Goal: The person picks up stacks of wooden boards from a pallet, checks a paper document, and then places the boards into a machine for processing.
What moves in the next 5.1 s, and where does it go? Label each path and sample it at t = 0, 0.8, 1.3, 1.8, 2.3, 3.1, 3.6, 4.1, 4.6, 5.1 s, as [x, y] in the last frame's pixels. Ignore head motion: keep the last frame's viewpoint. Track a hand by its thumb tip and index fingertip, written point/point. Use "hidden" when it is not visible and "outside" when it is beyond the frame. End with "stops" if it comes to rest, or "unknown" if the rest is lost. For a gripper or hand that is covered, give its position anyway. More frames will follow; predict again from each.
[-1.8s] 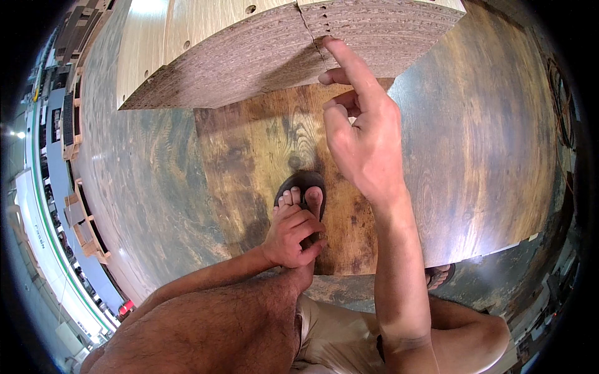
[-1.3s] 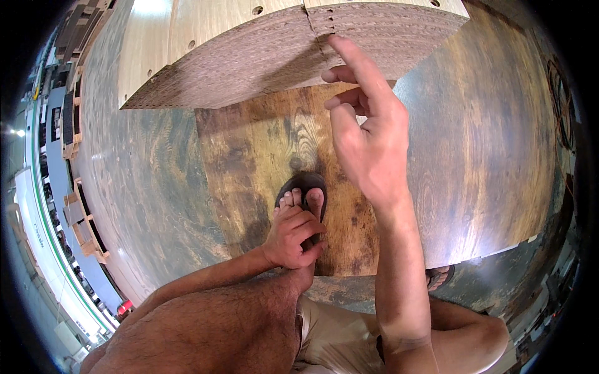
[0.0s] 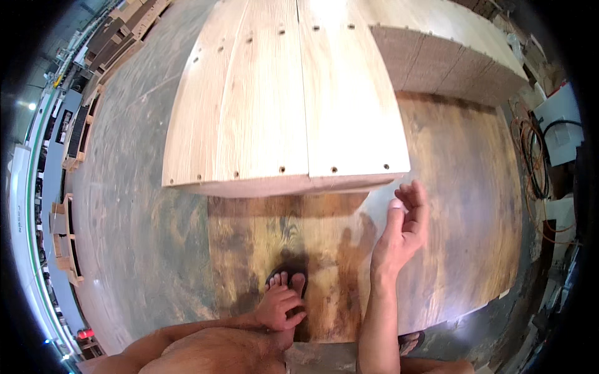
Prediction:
left hand: [301, 313]/[302, 305] [304, 312]/[302, 304] [269, 202]/[271, 168] [437, 119]/[414, 112] [418, 93]/[407, 86] [383, 54]/[372, 58] [411, 87]/[396, 83] [410, 86]/[397, 79] [369, 32]/[363, 37] [409, 87]/[396, 79]
right hand: [392, 204]/[411, 182] [413, 134]/[405, 130] [404, 196]/[404, 180] [322, 234]/[333, 212] [305, 213]/[319, 191] [294, 216]/[313, 189] [301, 216]/[316, 189] [297, 218]/[316, 190] stops

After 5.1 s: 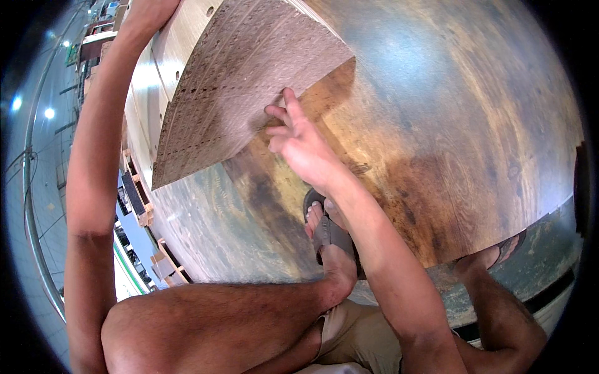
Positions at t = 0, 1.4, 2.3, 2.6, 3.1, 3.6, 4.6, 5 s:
right hand: [276, 144]/[290, 95] [265, 146]/[281, 93] [257, 149]/[272, 96] [252, 152]/[268, 96] [248, 153]/[264, 97] [242, 156]/[259, 98] [234, 166]/[245, 96] [232, 165]/[239, 93]

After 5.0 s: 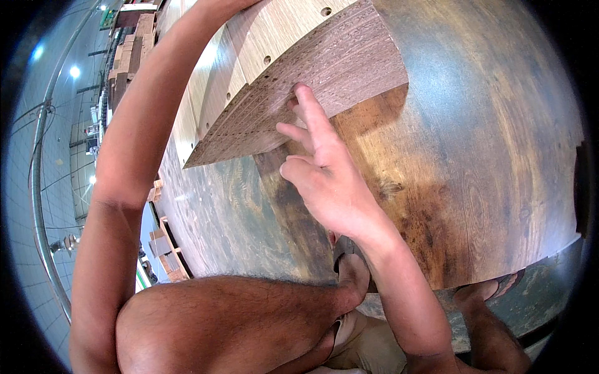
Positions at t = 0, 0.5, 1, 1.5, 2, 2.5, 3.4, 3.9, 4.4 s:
right hand: [293, 162]/[307, 94] [290, 166]/[303, 95] [293, 167]/[294, 87] [295, 162]/[287, 77] [324, 145]/[323, 89] [389, 105]/[395, 68] outside outside outside

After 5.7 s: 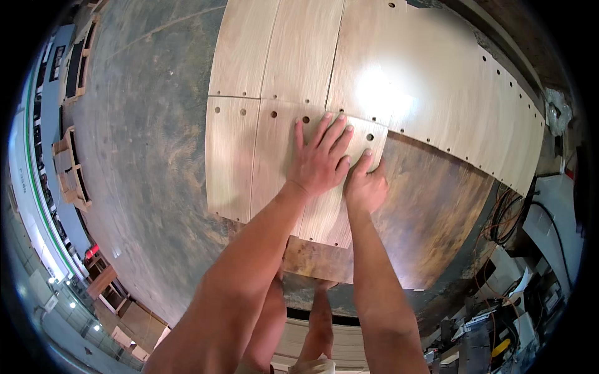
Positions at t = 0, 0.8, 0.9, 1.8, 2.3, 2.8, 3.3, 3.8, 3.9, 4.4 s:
left hand: [346, 158]/[348, 130] [311, 269]/[309, 255] [290, 280]/[288, 268] [285, 338]/[282, 328] [297, 338]/[296, 336] [273, 315]/[269, 309] [301, 350]/[293, 339] [309, 339]/[303, 333] [314, 340]/[308, 335] [303, 332]/[298, 326]
right hand: [368, 152]/[379, 155] [339, 357]/[339, 357] [332, 361]/[334, 360] [368, 366]/[365, 364] [370, 365]/[367, 363] outside outside outside/[353, 372] stops

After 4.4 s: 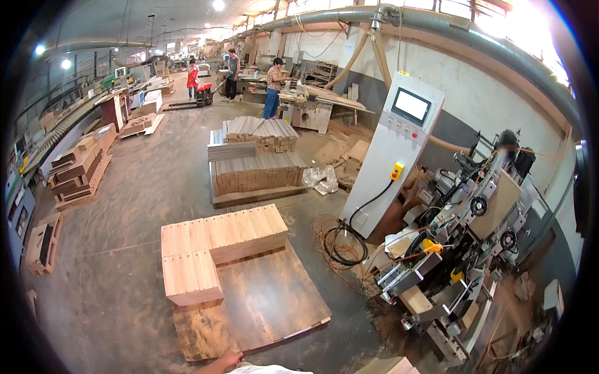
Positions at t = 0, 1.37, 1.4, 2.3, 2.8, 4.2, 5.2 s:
left hand: [244, 358]/[241, 361] [291, 353]/[284, 355] [291, 353]/[284, 355] [308, 311]/[304, 314] [339, 317]/[333, 320] [386, 357]/[381, 356] [378, 340]/[373, 339]
right hand: outside outside outside [389, 370]/outside [389, 367]/[386, 369] outside outside

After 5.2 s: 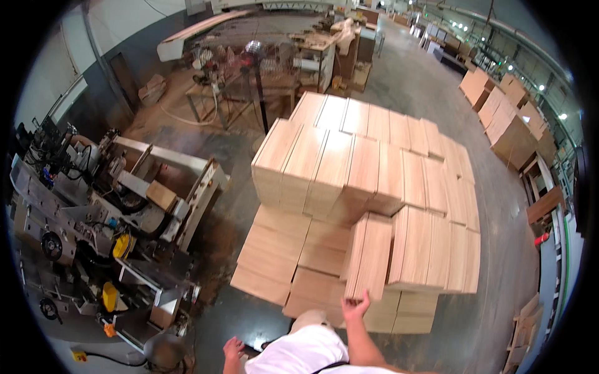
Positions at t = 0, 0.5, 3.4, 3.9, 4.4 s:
small stack of grooved wooden boards: [368, 257] [369, 260] outside outside outside
left hand: [235, 338]/[236, 338] [245, 336]/[246, 336] outside outside outside
right hand: [366, 290]/[358, 290] [381, 292]/[376, 287] unknown

